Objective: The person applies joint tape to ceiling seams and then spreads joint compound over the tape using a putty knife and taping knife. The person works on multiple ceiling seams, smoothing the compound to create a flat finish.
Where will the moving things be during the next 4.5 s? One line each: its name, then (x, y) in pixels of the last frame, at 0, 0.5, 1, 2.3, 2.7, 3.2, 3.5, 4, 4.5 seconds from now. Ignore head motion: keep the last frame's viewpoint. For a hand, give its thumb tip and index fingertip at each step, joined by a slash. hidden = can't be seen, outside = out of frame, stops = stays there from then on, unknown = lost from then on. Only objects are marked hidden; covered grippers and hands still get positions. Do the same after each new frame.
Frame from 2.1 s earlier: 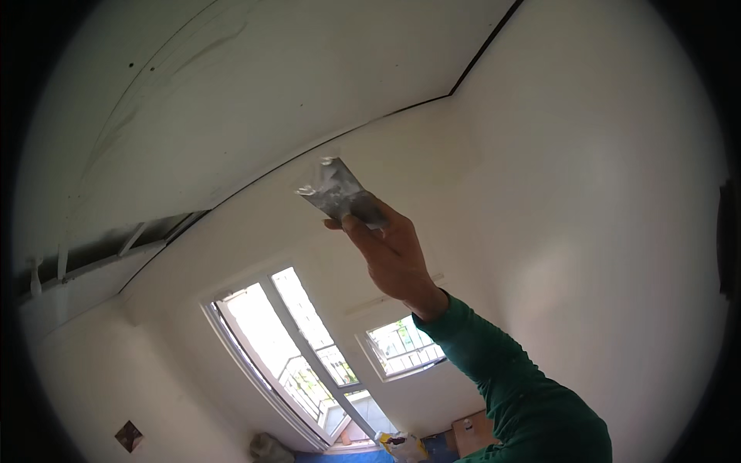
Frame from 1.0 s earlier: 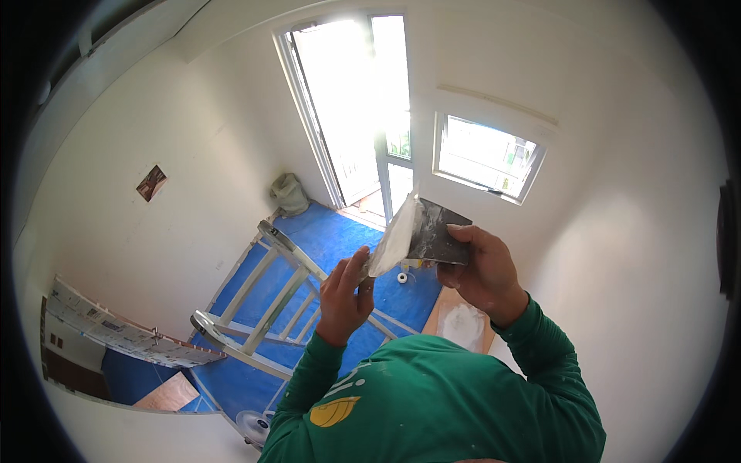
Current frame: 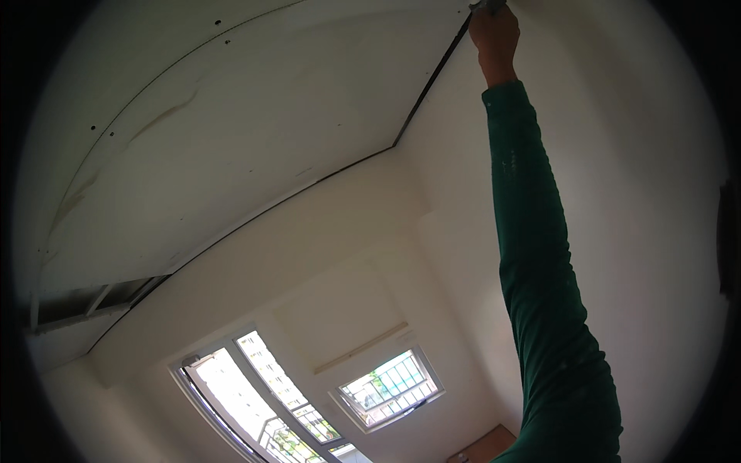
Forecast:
dark rectangular scraper blade: (486, 5) hidden hidden (489, 7) outside (251, 18) (479, 21) (460, 15) (275, 26)
right hand: (485, 11)/(487, 9) outside (468, 1)/outside (480, 11)/(487, 7) (364, 6)/outside (266, 63)/(279, 14) (469, 23)/(470, 26) (459, 14)/(467, 7) (265, 55)/(291, 20)

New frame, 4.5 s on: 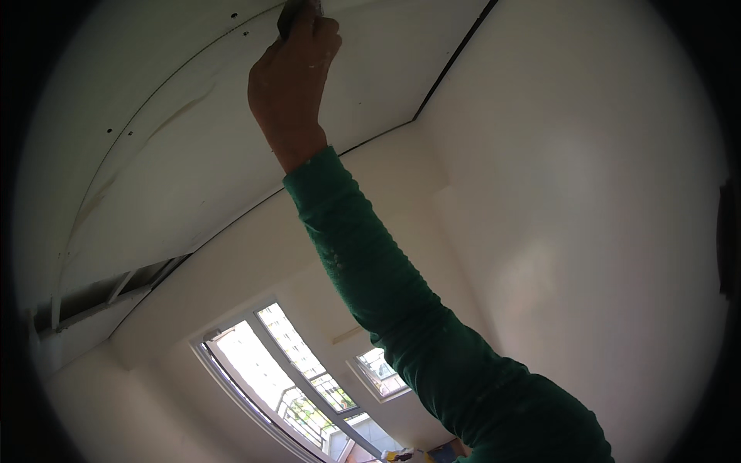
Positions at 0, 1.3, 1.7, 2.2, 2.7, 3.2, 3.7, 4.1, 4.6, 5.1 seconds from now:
dark rectangular scraper blade: (294, 14) outside (269, 26) (488, 24) (427, 181) (364, 441) (358, 444) (363, 461) (362, 444) (363, 437)
right hand: (285, 44)/(310, 7) (359, 8)/outside (274, 56)/(281, 17) (476, 32)/(476, 25) (431, 198)/(425, 185) (379, 437)/(369, 438) (371, 449)/(353, 439) (386, 462)/outside (383, 439)/(362, 445) (369, 425)/(365, 430)

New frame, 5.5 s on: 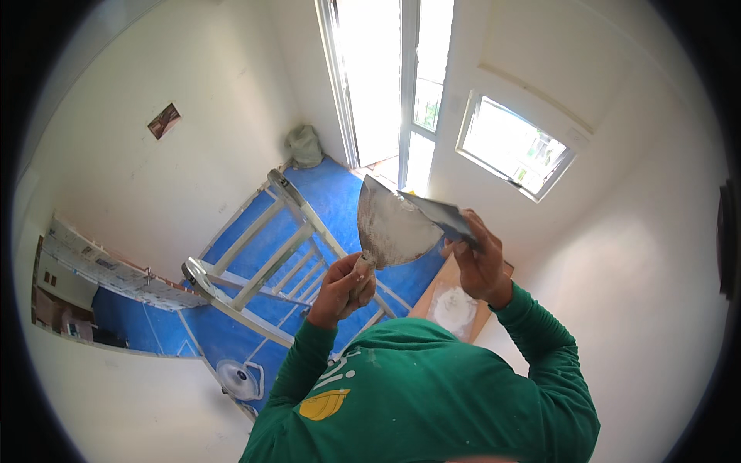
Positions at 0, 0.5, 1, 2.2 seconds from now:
dark rectangular scraper blade: (441, 218) (690, 107) hidden hidden
left hand: (362, 268)/(375, 265) (280, 238)/(273, 230) (272, 233)/(266, 228) (270, 226)/(261, 221)
right hand: (454, 243)/(446, 215) (688, 132)/(691, 113) unknown

